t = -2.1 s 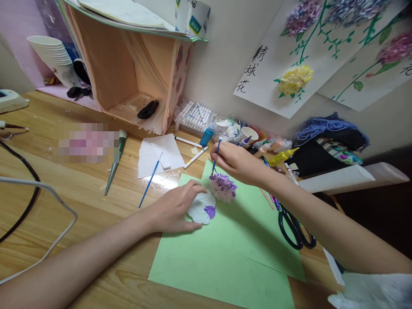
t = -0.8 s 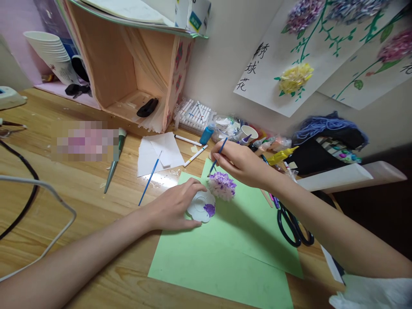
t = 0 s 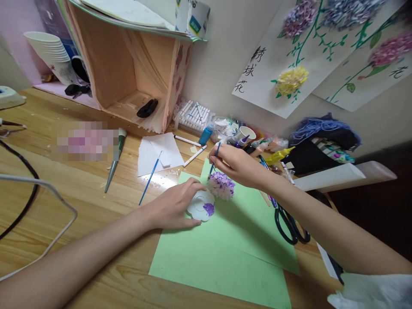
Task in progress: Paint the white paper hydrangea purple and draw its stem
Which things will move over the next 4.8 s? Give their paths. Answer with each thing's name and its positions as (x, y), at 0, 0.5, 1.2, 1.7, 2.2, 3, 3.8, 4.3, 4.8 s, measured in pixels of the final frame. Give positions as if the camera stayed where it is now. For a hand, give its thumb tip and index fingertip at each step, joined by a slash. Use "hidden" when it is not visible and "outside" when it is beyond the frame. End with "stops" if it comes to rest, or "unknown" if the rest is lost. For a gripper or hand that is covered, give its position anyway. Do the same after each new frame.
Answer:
white flower-shaped paint palette: (202, 205) (198, 191) (201, 196) (202, 204) (203, 204) (202, 204) (202, 198) (202, 196) (203, 201)
blue paintbrush: (215, 158) (244, 178) (244, 156) (224, 155) (231, 153) (232, 159) (262, 161) (249, 183) (244, 163)
left hand: (199, 220)/(207, 193) (203, 206)/(202, 176) (203, 212)/(205, 181) (202, 220)/(207, 191) (202, 220)/(207, 191) (202, 220)/(207, 191) (204, 215)/(206, 183) (204, 212)/(204, 182) (204, 219)/(207, 188)
right hand: (212, 157)/(214, 164) (236, 177)/(230, 187) (241, 155)/(235, 164) (221, 153)/(220, 161) (227, 151)/(226, 160) (231, 156)/(229, 164) (261, 158)/(249, 166) (254, 181)/(245, 189) (242, 162)/(237, 168)

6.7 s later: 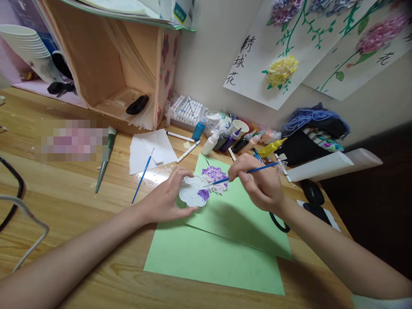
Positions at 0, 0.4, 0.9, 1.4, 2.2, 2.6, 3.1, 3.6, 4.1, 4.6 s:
white flower-shaped paint palette: (194, 191) (195, 196) (195, 196) (195, 196) (195, 196) (195, 196) (196, 201) (194, 197) stops
blue paintbrush: (241, 174) (236, 159) (231, 158) (233, 155) (233, 155) (233, 154) (267, 188) (246, 207) (244, 212) (244, 216)
left hand: (197, 207)/(197, 177) (196, 211)/(198, 182) (197, 212)/(198, 183) (197, 212)/(198, 183) (196, 212)/(198, 182) (197, 212)/(198, 182) (194, 217)/(200, 187) (194, 211)/(197, 182) stops
right hand: (240, 171)/(231, 181) (234, 157)/(228, 164) (230, 156)/(226, 161) (233, 152)/(228, 157) (233, 151)/(229, 157) (234, 151)/(229, 157) (272, 189)/(264, 187) (251, 206)/(241, 207) (249, 212)/(240, 213) (246, 217)/(237, 217)

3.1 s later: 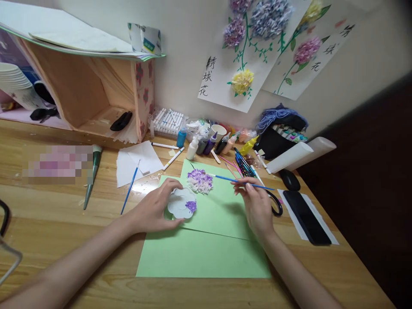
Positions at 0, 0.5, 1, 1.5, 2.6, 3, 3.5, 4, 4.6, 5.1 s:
white flower-shaped paint palette: (182, 203) (179, 200) (180, 199) (180, 198) (180, 195) (184, 199) stops
blue paintbrush: (241, 182) (226, 202) (225, 207) (224, 210) (232, 200) (254, 182) (248, 184) stops
left hand: (182, 219)/(183, 190) (181, 213)/(180, 186) stops
right hand: (245, 182)/(239, 181) (230, 200)/(222, 202) (228, 206)/(221, 208) (226, 211)/(218, 212) (238, 197)/(229, 199) (263, 181)/(255, 182) (255, 181)/(249, 183) (252, 182)/(248, 182) stops

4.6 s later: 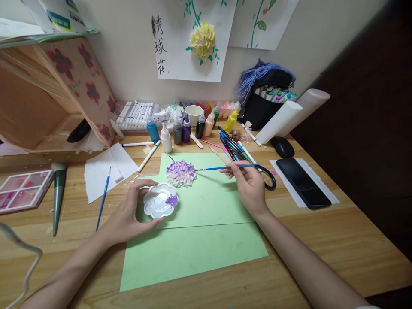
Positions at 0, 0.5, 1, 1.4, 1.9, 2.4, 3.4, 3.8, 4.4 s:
blue paintbrush: (226, 167) (225, 167) (224, 166) (231, 166) (212, 195) (233, 164) (227, 165) stops
right hand: (231, 165)/(227, 166) (229, 165)/(226, 167) (231, 164)/(227, 166) (238, 161)/(232, 165) (214, 196)/(204, 199) (243, 160)/(235, 164) (238, 162)/(229, 166) (232, 162)/(225, 165) (232, 162)/(225, 165)

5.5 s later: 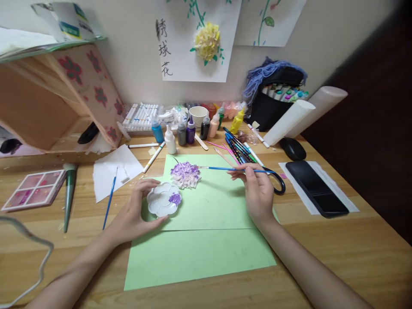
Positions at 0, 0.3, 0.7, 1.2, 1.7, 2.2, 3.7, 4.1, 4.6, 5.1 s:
blue paintbrush: (236, 169) (214, 195) (213, 194) (229, 178) (231, 179) (228, 184) (212, 198) (230, 186) (229, 177) (232, 177)
right hand: (248, 167)/(238, 170) (221, 194)/(210, 197) (219, 192)/(208, 196) (235, 175)/(226, 177) (237, 177)/(227, 180) (231, 182)/(223, 185) (217, 198)/(208, 201) (237, 183)/(226, 185) (235, 177)/(225, 178) (239, 174)/(229, 176)

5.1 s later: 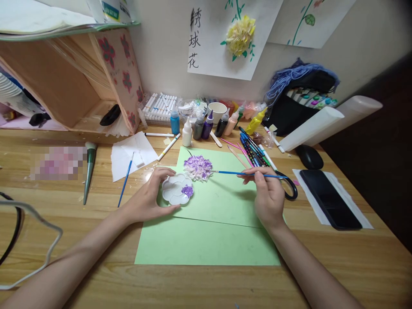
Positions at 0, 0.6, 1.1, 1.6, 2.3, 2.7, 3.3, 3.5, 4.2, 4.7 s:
blue paintbrush: (248, 174) (248, 174) (251, 175) (245, 177) (234, 184) (229, 187) (238, 182) (243, 177) (226, 197) (232, 198)
right hand: (257, 172)/(245, 173) (257, 171)/(247, 174) (257, 173)/(246, 175) (253, 172)/(243, 177) (245, 180)/(234, 184) (237, 186)/(226, 189) (244, 181)/(233, 181) (248, 178)/(238, 178) (231, 199)/(221, 200) (236, 200)/(226, 201)

